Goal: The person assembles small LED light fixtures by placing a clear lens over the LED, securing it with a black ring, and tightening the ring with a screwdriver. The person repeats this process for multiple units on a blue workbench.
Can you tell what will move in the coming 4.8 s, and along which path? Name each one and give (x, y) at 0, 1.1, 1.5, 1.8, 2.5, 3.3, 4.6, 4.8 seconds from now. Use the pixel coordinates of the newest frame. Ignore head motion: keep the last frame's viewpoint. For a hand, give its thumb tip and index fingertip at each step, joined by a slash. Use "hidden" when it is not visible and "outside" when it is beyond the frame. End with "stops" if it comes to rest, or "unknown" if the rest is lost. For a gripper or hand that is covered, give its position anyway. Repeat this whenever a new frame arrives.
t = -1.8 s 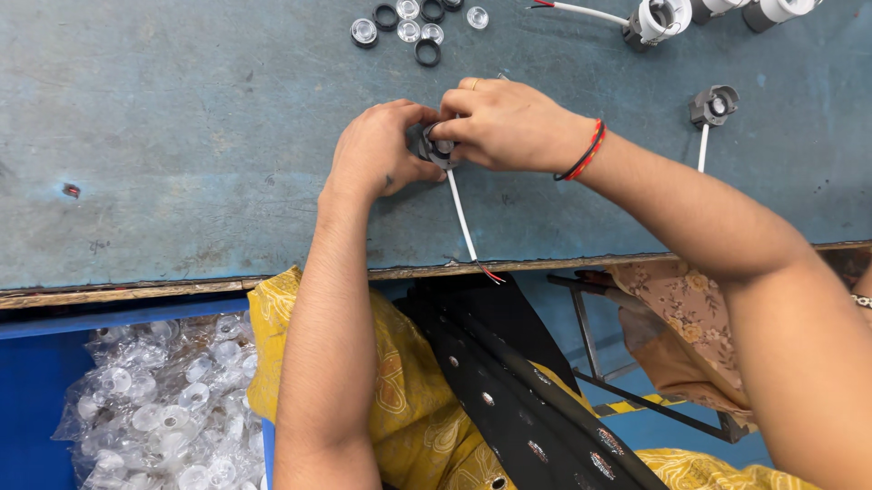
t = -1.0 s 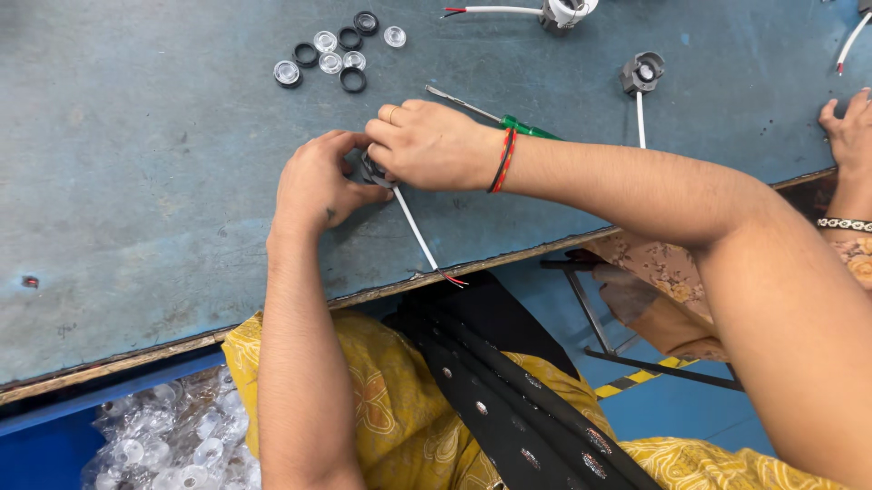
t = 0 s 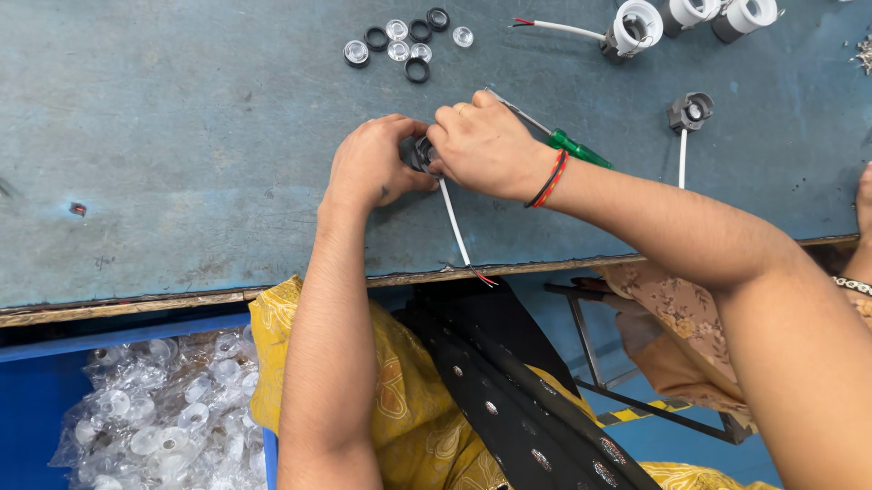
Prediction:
right hand: (438, 171)/(446, 144) (450, 166)/(428, 151) (439, 167)/(445, 143) (451, 164)/(433, 148) (446, 162)/(427, 146) (444, 164)/(432, 145) (436, 163)/(444, 138) (449, 163)/(434, 143)

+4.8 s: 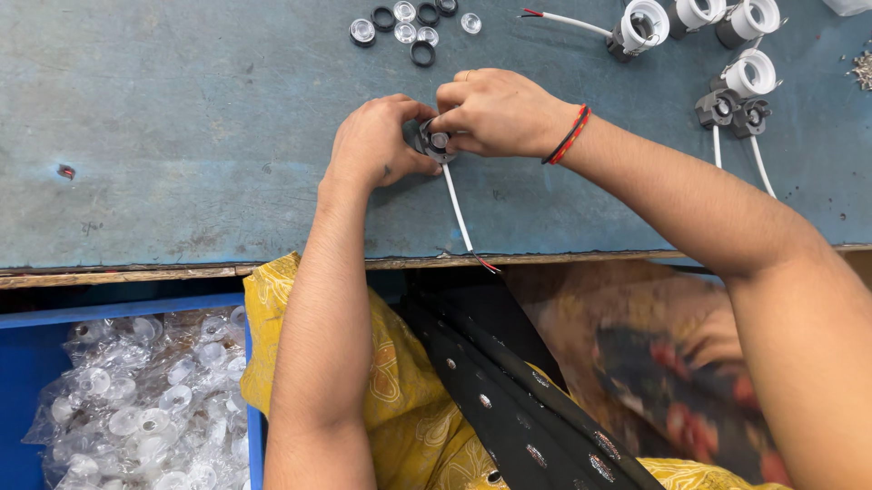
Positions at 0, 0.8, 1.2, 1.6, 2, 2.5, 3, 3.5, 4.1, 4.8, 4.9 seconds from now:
grey LED housing with white cable: (435, 140) (434, 136) (430, 132) (431, 140) (427, 133) (408, 87) (388, 84) (368, 58) (373, 52) (426, 62) (423, 69)
black retaining ring: (439, 139) (439, 136) (436, 133) (433, 139) (429, 132) (408, 86) (389, 81) (372, 59) (378, 52) hidden hidden
green-handled screwdriver: (561, 128) (561, 128) (561, 128) (561, 128) (561, 128) (545, 122) (471, 97) (453, 144) (418, 150) (411, 139) (409, 138)
left hand: (432, 176)/(429, 120) (434, 170)/(428, 117) (435, 165)/(425, 110) (431, 171)/(426, 115) (426, 170)/(420, 114) (429, 122)/(409, 64) (354, 48)/(382, 43) (325, 3)/(368, 9) (349, 7)/(379, 14) (414, 29)/(434, 36) (409, 32)/(428, 35)
right hand: (453, 151)/(439, 130) (451, 145)/(444, 127) (441, 139)/(435, 116) (623, 267)/(605, 221) (647, 294)/(623, 247) (543, 144)/(558, 110) (474, 128)/(469, 109) (459, 169)/(452, 145) (433, 161)/(409, 160) (435, 141)/(410, 168) (434, 142)/(410, 171)

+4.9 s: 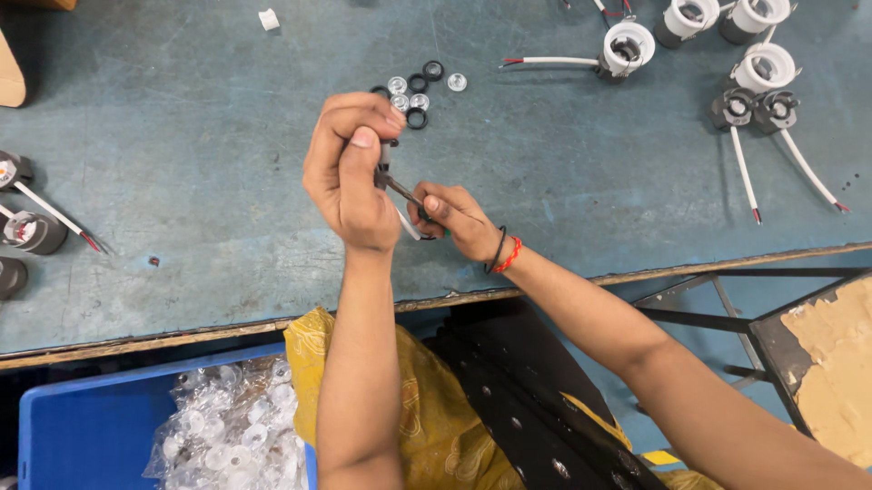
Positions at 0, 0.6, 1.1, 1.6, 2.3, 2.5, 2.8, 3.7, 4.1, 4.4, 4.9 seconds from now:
grey LED housing with white cable: (381, 161) (364, 159) (351, 152) (357, 151) (357, 151) (340, 151) (350, 151) (353, 143) (375, 151) (362, 159) (360, 160)
green-handled screwdriver: (413, 200) (406, 207) (421, 206) (427, 204) (426, 208) (430, 206) (422, 207) (418, 201) (418, 203) (428, 202) (431, 202)
left hand: (361, 138)/(381, 133) (339, 137)/(355, 128) (323, 133)/(340, 120) (331, 134)/(349, 122) (324, 132)/(341, 122) (309, 134)/(327, 124) (321, 134)/(340, 123) (324, 123)/(344, 113) (359, 137)/(374, 127) (328, 136)/(345, 129) (326, 139)/(343, 134)
right hand: (430, 202)/(422, 227) (418, 217)/(413, 224) (430, 230)/(427, 203) (431, 227)/(430, 202) (430, 229)/(426, 205) (435, 229)/(431, 205) (425, 228)/(421, 202) (419, 223)/(417, 197) (421, 223)/(411, 197) (432, 221)/(422, 199) (426, 227)/(419, 202)

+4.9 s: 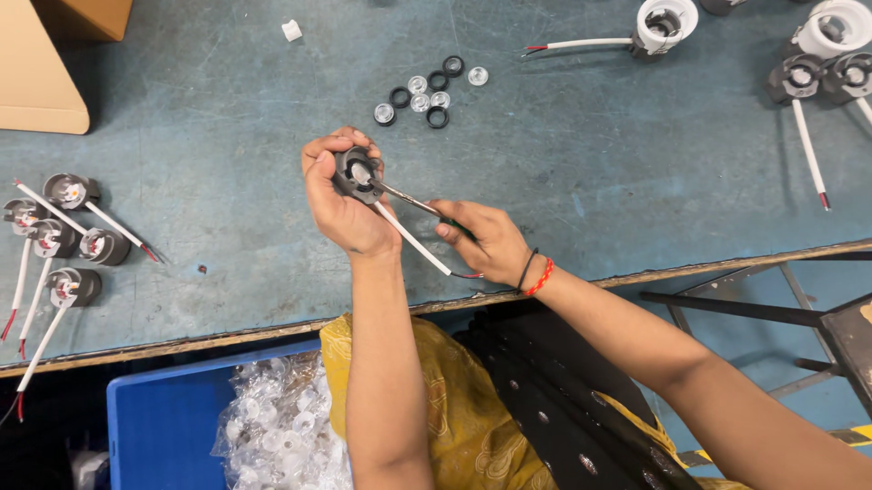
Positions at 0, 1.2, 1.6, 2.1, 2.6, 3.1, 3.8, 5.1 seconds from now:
grey LED housing with white cable: (358, 174) (357, 160) (354, 158) (346, 178) (317, 219) (377, 197) (405, 196) (661, 88)
black retaining ring: (360, 173) hidden hidden hidden (318, 218) (379, 197) (408, 195) (662, 85)
green-handled screwdriver: (433, 211) (419, 209) (414, 204) (415, 220) (518, 157) (539, 156) stops
left hand: (322, 158)/(338, 150) (329, 137)/(345, 128) (329, 143)/(343, 134) (323, 150)/(336, 140) (291, 187)/(315, 181) (343, 168)/(373, 163) (371, 168)/(402, 163) (507, 222)/(497, 202)
right hand: (439, 231)/(430, 206) (427, 229)/(417, 205) (425, 232)/(411, 207) (428, 235)/(415, 212) (522, 173)/(518, 149) (445, 173)/(437, 153) (421, 216)/(412, 188) (658, 118)/(658, 96)

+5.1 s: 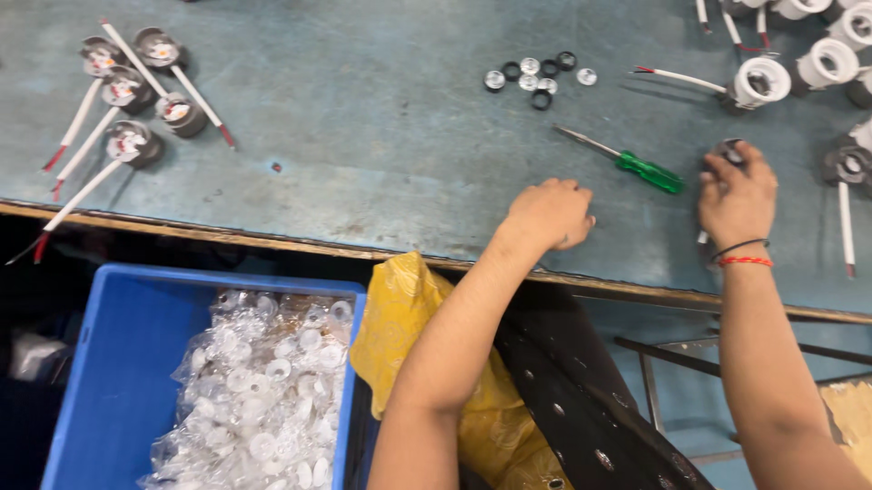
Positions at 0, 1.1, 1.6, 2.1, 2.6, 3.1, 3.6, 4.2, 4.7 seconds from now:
grey LED housing with white cable: (729, 155) (799, 158) stops
black retaining ring: (732, 152) (803, 157) stops
grey LED housing with white cable: (158, 49) (330, 122) (425, 106) (527, 171) (527, 176) (536, 191) (539, 187) (540, 167) (547, 159)
black retaining ring: (541, 99) (564, 119) (554, 158) (562, 138) stops
clear round lens: (546, 86) (563, 111) (562, 143) (560, 177) (567, 171) (574, 164) (543, 184) (542, 165) (547, 158)
grey LED housing with white cable: (181, 114) (315, 176) (337, 184) (358, 192) stops
grey LED housing with white cable: (134, 143) (134, 143) (303, 155) (281, 165) stops
grey LED housing with white cable: (127, 88) hidden (348, 129) (330, 140) stops
grey LED housing with white cable: (101, 57) (288, 100) (369, 94) (348, 106) stops
left hand: (588, 219)/(577, 200) (339, 147)/(306, 110) (432, 138)/(417, 89) (523, 202)/(523, 151) (539, 205)/(514, 161) (524, 222)/(537, 170) (529, 216)/(540, 166) (531, 196)/(539, 147) (532, 188)/(543, 135)
right hand: (714, 179)/(721, 162) (541, 154)/(548, 131) (542, 178)/(540, 167) (558, 180)/(558, 157) (569, 174)/(574, 150) (567, 178)/(572, 161) (548, 197)/(545, 181) (554, 185)/(545, 170) (564, 173)/(551, 154)

